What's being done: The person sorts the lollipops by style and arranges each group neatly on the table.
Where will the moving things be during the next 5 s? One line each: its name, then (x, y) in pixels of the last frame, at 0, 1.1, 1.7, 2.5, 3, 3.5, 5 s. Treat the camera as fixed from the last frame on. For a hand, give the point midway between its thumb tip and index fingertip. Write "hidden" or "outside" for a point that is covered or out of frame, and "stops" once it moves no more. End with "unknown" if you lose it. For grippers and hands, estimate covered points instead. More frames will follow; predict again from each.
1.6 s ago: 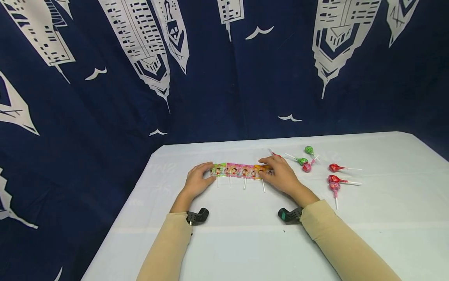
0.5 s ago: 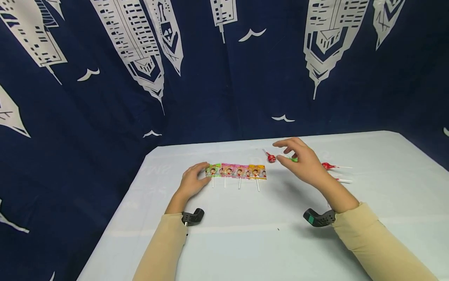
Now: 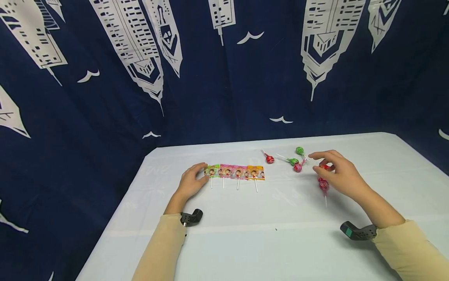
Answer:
round pink lollipop: (324, 188) (324, 188) (324, 188) (320, 185) (319, 186) (306, 184) (206, 192)
left hand: (212, 170) (275, 161) (322, 179) (327, 183) (327, 183) (313, 180) (211, 187)
right hand: (316, 162) (329, 175) (327, 178) stops

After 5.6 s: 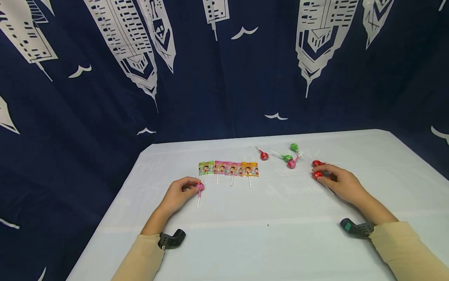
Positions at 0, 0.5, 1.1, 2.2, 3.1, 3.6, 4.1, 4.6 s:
round red lollipop: (319, 176) (316, 175) (280, 171) (212, 191) (205, 191) stops
right hand: (320, 174) (317, 173) (281, 167) (215, 188) (209, 186) (209, 185) (211, 182) (224, 173)

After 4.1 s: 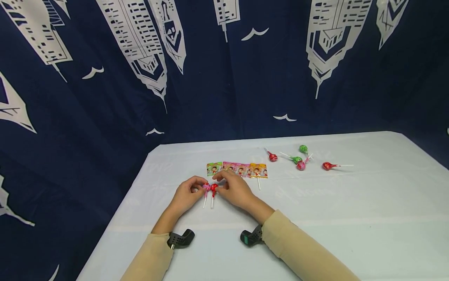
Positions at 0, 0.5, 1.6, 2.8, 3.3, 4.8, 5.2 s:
round pink lollipop: (302, 165) (302, 165) (302, 165) (300, 166) (300, 166) (274, 157) (256, 169)
right hand: (220, 183) (234, 174) (293, 153) (303, 163) (302, 165) (278, 153) (262, 166)

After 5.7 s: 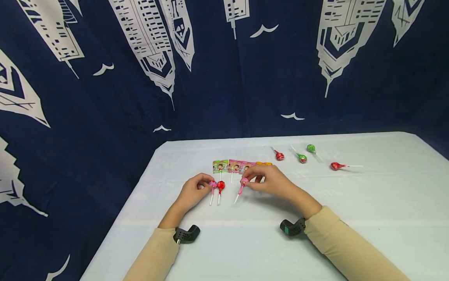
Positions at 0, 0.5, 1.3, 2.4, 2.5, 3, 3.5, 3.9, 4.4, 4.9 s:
round pink lollipop: (243, 185) (235, 187) (231, 188) stops
right hand: (249, 182) (242, 185) (237, 185) (235, 184) (236, 184) (238, 179) (252, 163) (273, 150) (298, 147) (307, 153)

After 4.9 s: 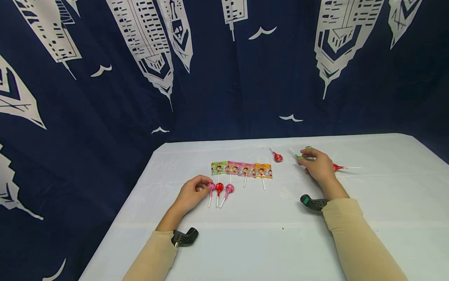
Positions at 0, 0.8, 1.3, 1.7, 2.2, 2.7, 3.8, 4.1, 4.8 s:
round green lollipop: (299, 158) (300, 159) (300, 159) (300, 158) (301, 151) (295, 150) (263, 167) (256, 172) (241, 188)
right hand: (305, 155) (304, 160) (304, 160) (304, 158) (305, 151) (301, 148) (269, 164) (261, 170) (248, 185)

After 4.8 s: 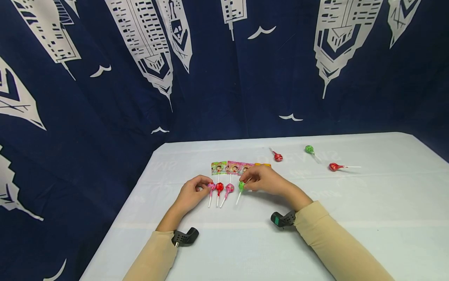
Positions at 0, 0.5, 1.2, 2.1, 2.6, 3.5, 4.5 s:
right hand: (248, 185) (244, 189) (242, 189) (241, 189) (242, 189) (259, 164) (305, 147)

